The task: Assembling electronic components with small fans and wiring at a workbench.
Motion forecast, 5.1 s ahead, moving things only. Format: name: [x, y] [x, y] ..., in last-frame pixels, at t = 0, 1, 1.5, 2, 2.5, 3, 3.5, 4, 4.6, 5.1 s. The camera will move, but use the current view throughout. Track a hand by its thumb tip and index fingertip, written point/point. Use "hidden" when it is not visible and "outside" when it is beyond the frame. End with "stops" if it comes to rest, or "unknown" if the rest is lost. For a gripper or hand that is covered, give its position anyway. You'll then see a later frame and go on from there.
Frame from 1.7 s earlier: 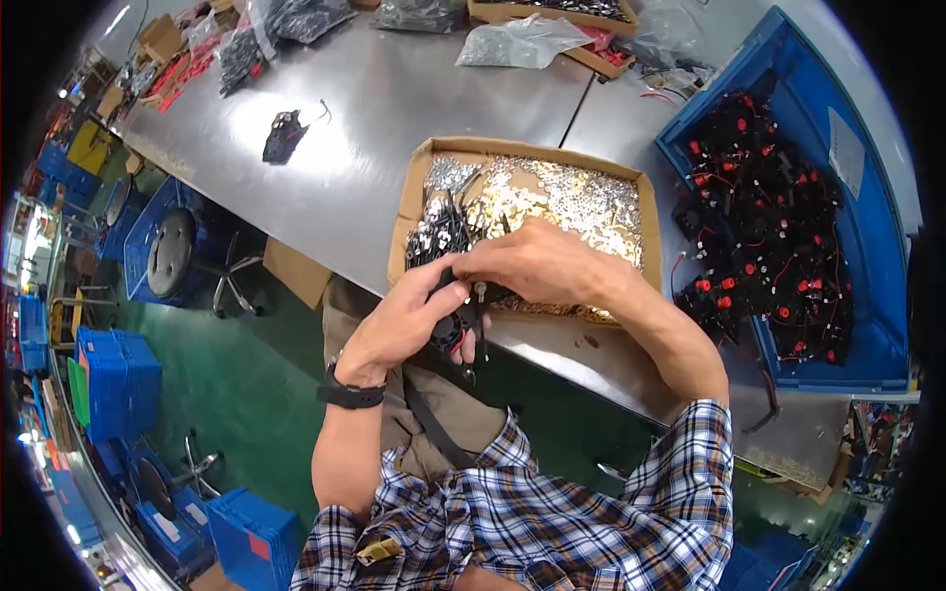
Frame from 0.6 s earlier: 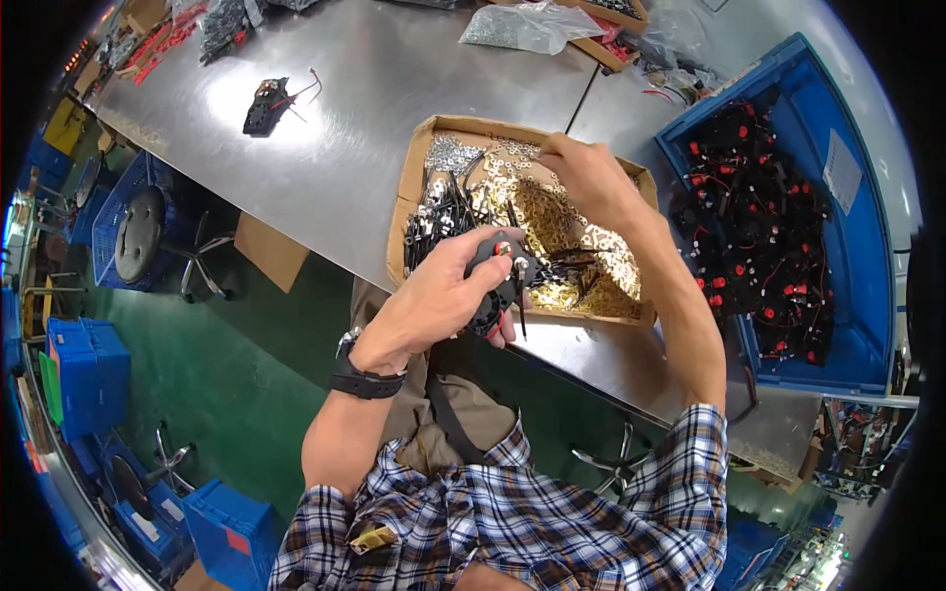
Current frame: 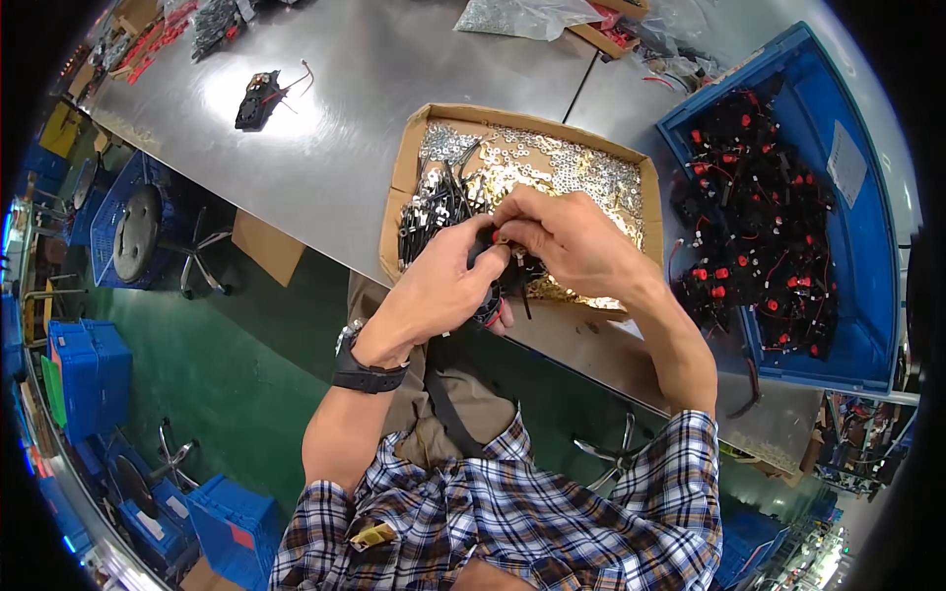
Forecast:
black fan module with red terminal: [489, 273] [486, 276] [488, 278] [486, 268] [479, 261] [272, 131] [267, 57] [279, 51] stops
black fan module with red terminal: hidden hidden hidden hidden hidden hidden [691, 295] [697, 294] [702, 278] [643, 286]
black fan module with red wire: [259, 100] [259, 100] [259, 100] [259, 100] [259, 100] [259, 100] [264, 46] stops
left hand: [508, 252]/[520, 240] [494, 249]/[501, 239] [500, 256]/[514, 255] [503, 264]/[516, 253] [497, 255]/[509, 237] [294, 124]/[258, 105] [288, 54]/[247, 54] [303, 110]/[309, 92] [568, 289]/[571, 265] [626, 320]/[629, 270]
right hand: [508, 230]/[503, 222] [530, 260]/[508, 227] [528, 260]/[521, 239] [535, 258]/[538, 238] [534, 245]/[543, 235] [574, 202]/[576, 187] [696, 313]/[713, 284] [724, 266]/[733, 257] [738, 224]/[727, 208] [738, 227]/[704, 197]

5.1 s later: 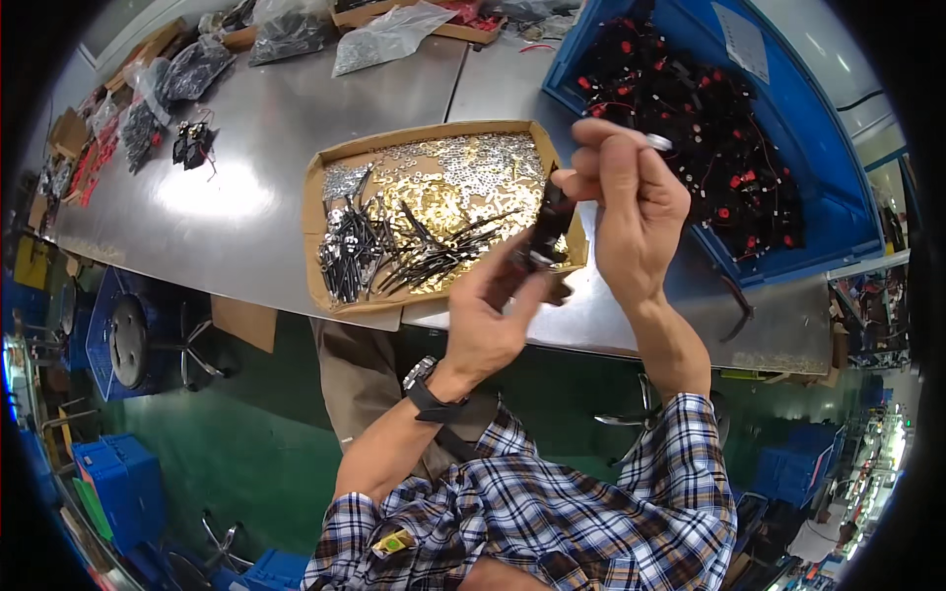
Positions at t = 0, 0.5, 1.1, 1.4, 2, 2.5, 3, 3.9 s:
black fan module with red terminal: [547, 241] [355, 317] [403, 313] [405, 300] [415, 291] [418, 289] [384, 295] [394, 284]
short black wire with ring terminal: hidden hidden hidden [484, 240] [445, 271] [441, 268] [425, 303] [429, 295]
left hand: [551, 280]/[541, 233] [282, 305]/[368, 279] [431, 323]/[401, 269] [430, 302]/[402, 249] [440, 297]/[410, 246] [442, 291]/[414, 248] [402, 287]/[391, 257] [411, 274]/[408, 254]
right hand: [607, 143]/[570, 132] [516, 308]/[505, 300] [498, 211]/[492, 205] [476, 219]/[467, 216] [452, 269]/[456, 269] [449, 271]/[452, 267] [440, 270]/[432, 260] [377, 145]/[385, 143]

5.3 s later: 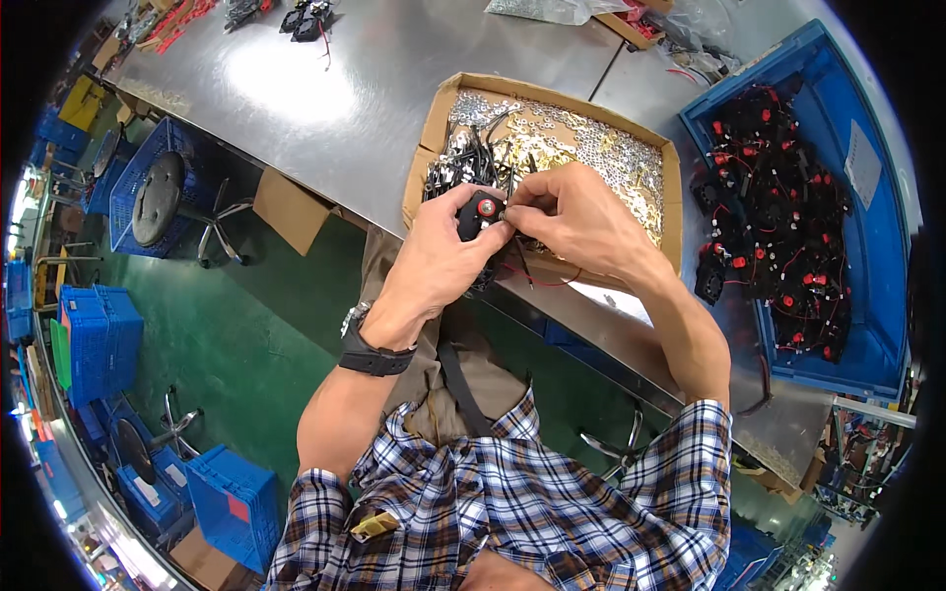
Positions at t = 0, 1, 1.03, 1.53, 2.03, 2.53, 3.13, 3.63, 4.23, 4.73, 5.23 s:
right hand: [514, 212]/[518, 215] [521, 142]/[521, 135] [521, 157]/[521, 151] [513, 210]/[516, 211] [525, 242]/[517, 216] [513, 242]/[520, 216] [538, 125]/[535, 128] [540, 123]/[541, 120] [531, 205]/[510, 195] [543, 133]/[543, 128] [559, 136]/[567, 137]

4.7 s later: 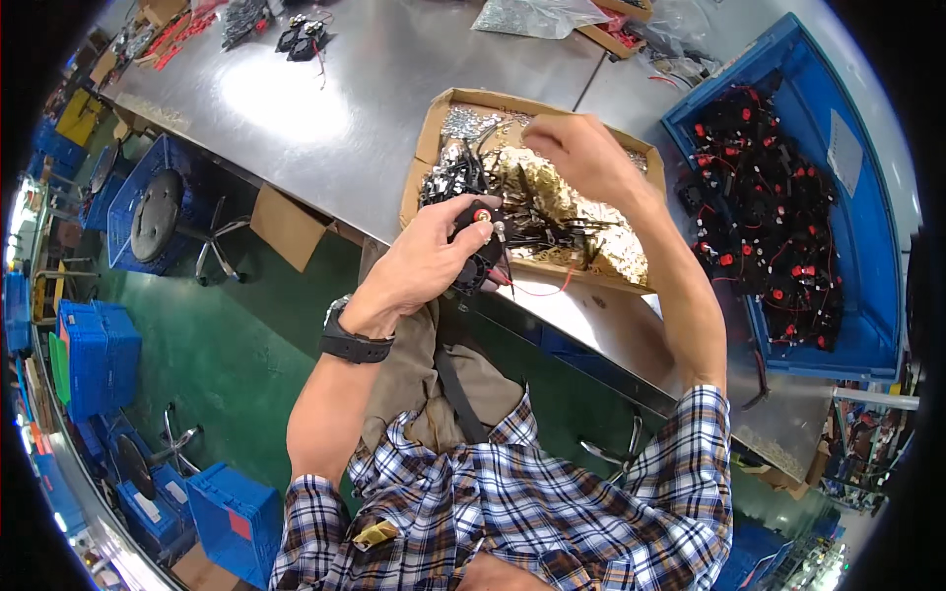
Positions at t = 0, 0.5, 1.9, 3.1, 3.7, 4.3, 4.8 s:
black fan module with red terminal: [477, 244] [476, 243] [478, 239] [355, 183] [359, 23] stops
black fan module with red terminal: [694, 271] [694, 271] [694, 271] hidden [711, 273] [510, 261] [531, 301]
left hand: [494, 226]/[500, 212] [493, 224]/[502, 209] [492, 226]/[502, 214] [350, 156]/[368, 147] [369, 74]/[348, 52] [487, 248]/[513, 219] [540, 308]/[539, 288]
right hand: [528, 145]/[528, 140] [545, 148]/[552, 149] [506, 236]/[505, 214] [645, 235]/[658, 219] [693, 277]/[720, 270] [604, 254]/[595, 221] [630, 213]/[628, 199]

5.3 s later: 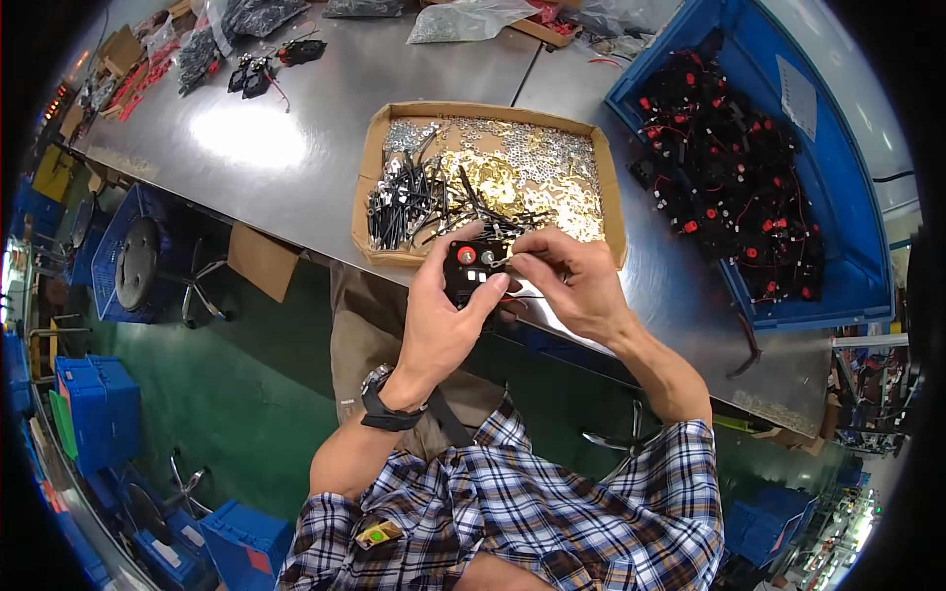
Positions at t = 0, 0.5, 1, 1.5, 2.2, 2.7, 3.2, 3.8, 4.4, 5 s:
black fan module with red terminal: [475, 273] [468, 273] [459, 275] [392, 253] [398, 260] [397, 253] [403, 244] [410, 242] stops
short black wire with ring terminal: [507, 262] [497, 266] [491, 265] [440, 242] [452, 261] [446, 261] [455, 264] [457, 265] [457, 263] [453, 258]
left hand: [501, 277]/[482, 229] [497, 278]/[481, 231] [487, 277]/[476, 237] [425, 244]/[416, 214] [437, 246]/[429, 224] [434, 246]/[427, 233] [445, 243]/[437, 232] [441, 246]/[434, 234] [442, 243]/[437, 230] [444, 241]/[440, 227]
right hand: [518, 262]/[516, 255] [510, 271]/[509, 258] [507, 286]/[498, 271] [511, 274]/[493, 261] [444, 133]/[442, 128] [422, 122]/[421, 122] [439, 227]/[438, 223] [446, 235]/[453, 230] [433, 230]/[450, 246] [492, 137]/[492, 130]

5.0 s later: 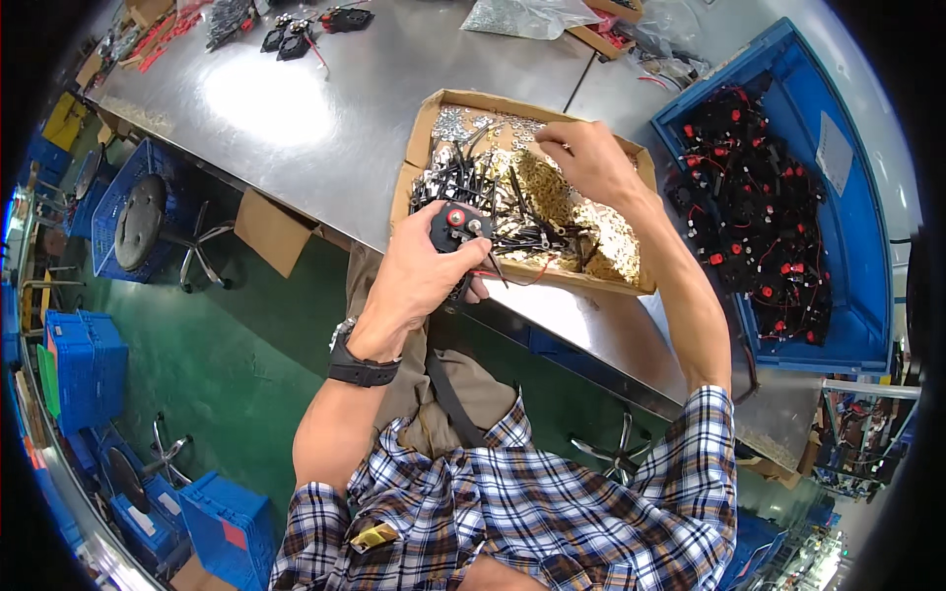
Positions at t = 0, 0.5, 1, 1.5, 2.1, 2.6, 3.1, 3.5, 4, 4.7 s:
right hand: [542, 141]/[540, 133] [513, 140]/[515, 138] [476, 219]/[476, 213] [484, 237]/[475, 211] [488, 238]/[493, 228] [495, 222]/[492, 224] [489, 218]/[489, 220] [495, 254]/[479, 213] [496, 241]/[498, 218] [497, 252]/[520, 231]

